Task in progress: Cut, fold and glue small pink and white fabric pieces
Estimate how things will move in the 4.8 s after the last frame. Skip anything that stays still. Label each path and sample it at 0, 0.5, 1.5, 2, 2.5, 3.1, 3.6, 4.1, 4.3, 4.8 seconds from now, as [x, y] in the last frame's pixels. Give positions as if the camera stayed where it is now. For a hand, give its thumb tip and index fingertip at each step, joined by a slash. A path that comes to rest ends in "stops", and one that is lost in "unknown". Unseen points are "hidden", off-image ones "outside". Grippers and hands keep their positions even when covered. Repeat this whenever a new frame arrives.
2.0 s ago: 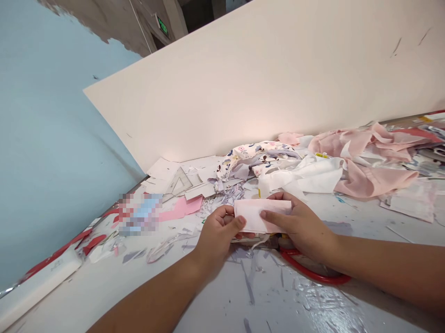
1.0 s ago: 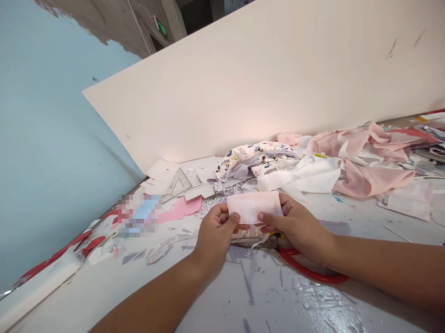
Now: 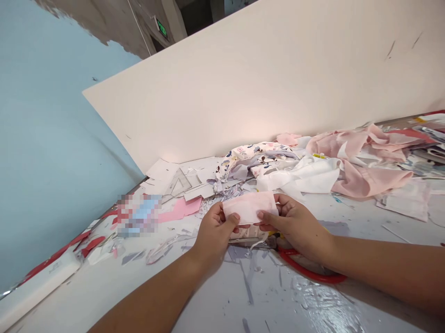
scissors with red and yellow handles: [286, 249] [286, 249] [283, 246] [285, 220] [277, 220] [268, 219] [278, 203] [274, 222] stops
thin pale pink fabric piece: [250, 208] [255, 210] [228, 200] [224, 197] [225, 198] [215, 193] [215, 193] [207, 194] [211, 197] [223, 203]
pale pink rectangular card: [250, 208] [255, 210] [229, 200] [226, 197] [234, 193] stops
left hand: [238, 212]/[235, 209] [245, 216]/[243, 210] [221, 205]/[216, 210] [213, 203]/[208, 208] [211, 197]/[202, 205] [216, 196]/[208, 200] [215, 196]/[210, 202] [210, 195]/[205, 199] [213, 199]/[208, 199] [223, 206]/[216, 206]
right hand: [256, 209]/[259, 202] [257, 217]/[262, 204] [312, 247]/[292, 239] [305, 236]/[301, 230] unknown

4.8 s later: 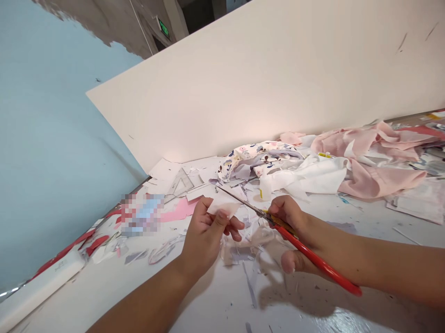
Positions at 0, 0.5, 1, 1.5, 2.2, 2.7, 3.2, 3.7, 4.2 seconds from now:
scissors with red and yellow handles: [280, 228] [280, 229] [279, 230] [280, 229] [282, 227] [283, 228] [274, 216] [279, 212] [284, 207]
thin pale pink fabric piece: [225, 203] [227, 205] [227, 206] [226, 206] [226, 206] [224, 206] [226, 204] [253, 226] [254, 227]
left hand: [226, 207]/[218, 207] [228, 209]/[218, 208] [228, 210]/[217, 210] [229, 211]/[217, 209] [227, 209]/[219, 213] [224, 210]/[219, 213] [225, 206]/[218, 206] [255, 227]/[246, 224] [256, 224]/[251, 232]
right hand: [270, 253]/[275, 223] [271, 255]/[277, 224] [278, 264]/[271, 223] [273, 249]/[277, 223] [273, 242]/[285, 225] [269, 238]/[288, 230] [273, 232]/[278, 217] [265, 227]/[277, 215] [267, 222]/[277, 214]

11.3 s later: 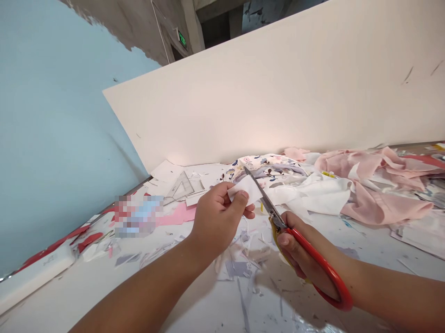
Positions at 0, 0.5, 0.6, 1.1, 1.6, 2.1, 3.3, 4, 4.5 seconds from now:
scissors with red and yellow handles: [284, 229] [276, 249] [271, 258] [277, 271] [271, 265] [270, 263] [277, 265] stops
thin pale pink fabric piece: [245, 190] [222, 181] [211, 174] [228, 209] [230, 208] [230, 208] [258, 223] [257, 223] [249, 217]
pale pink rectangular card: hidden [231, 208] [231, 208] [231, 208] [231, 208] [231, 208] [257, 224] [256, 223] [249, 218]
left hand: [248, 191]/[243, 200] [207, 176]/[216, 185] [196, 170]/[205, 178] [221, 207]/[217, 211] [217, 209]/[215, 214] [216, 210]/[211, 214] [247, 219]/[241, 217] [249, 224]/[241, 217] [241, 217]/[234, 214]
right hand: [276, 229]/[291, 241] [267, 257]/[283, 252] [277, 265]/[285, 260] [311, 288]/[303, 289] [296, 287]/[285, 282] [294, 285]/[283, 279] [267, 228]/[268, 228] [267, 227]/[267, 229] [276, 229]/[274, 228]

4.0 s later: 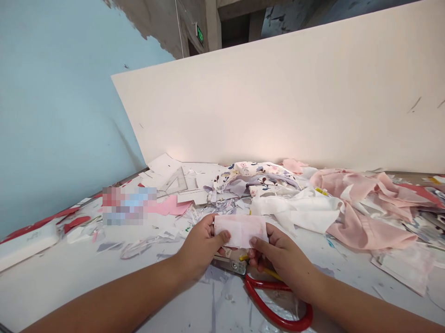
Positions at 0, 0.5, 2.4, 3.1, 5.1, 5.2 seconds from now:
scissors with red and yellow handles: [252, 276] [252, 276] [265, 245] [280, 251] hidden [270, 249]
thin pale pink fabric piece: [241, 230] [234, 224] [215, 208] [236, 200] [233, 197] [232, 197]
pale pink rectangular card: [241, 230] [234, 224] [230, 218] stops
left hand: [232, 230]/[227, 222] [225, 222]/[221, 218] [211, 205]/[203, 210] [233, 196]/[222, 201] [229, 195]/[218, 200] [228, 194]/[217, 199]
right hand: [249, 236]/[249, 238] [257, 239]/[256, 238] [262, 287]/[267, 256] [282, 253]/[275, 255] unknown

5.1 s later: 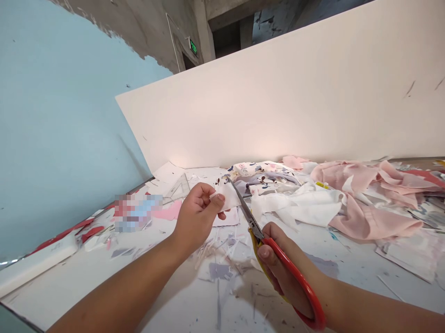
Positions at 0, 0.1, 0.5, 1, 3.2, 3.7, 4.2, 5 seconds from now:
scissors with red and yellow handles: hidden [263, 241] [271, 222] [270, 224] hidden hidden hidden [251, 279]
thin pale pink fabric piece: [227, 196] [226, 196] [246, 237] [248, 238] [222, 192] [220, 192] [219, 193] [228, 208]
left hand: [223, 194]/[214, 199] [221, 194]/[213, 199] [245, 229]/[233, 227] [241, 218]/[238, 221] [226, 199]/[222, 203] [224, 198]/[220, 201] [221, 197]/[218, 201] [227, 207]/[225, 209]

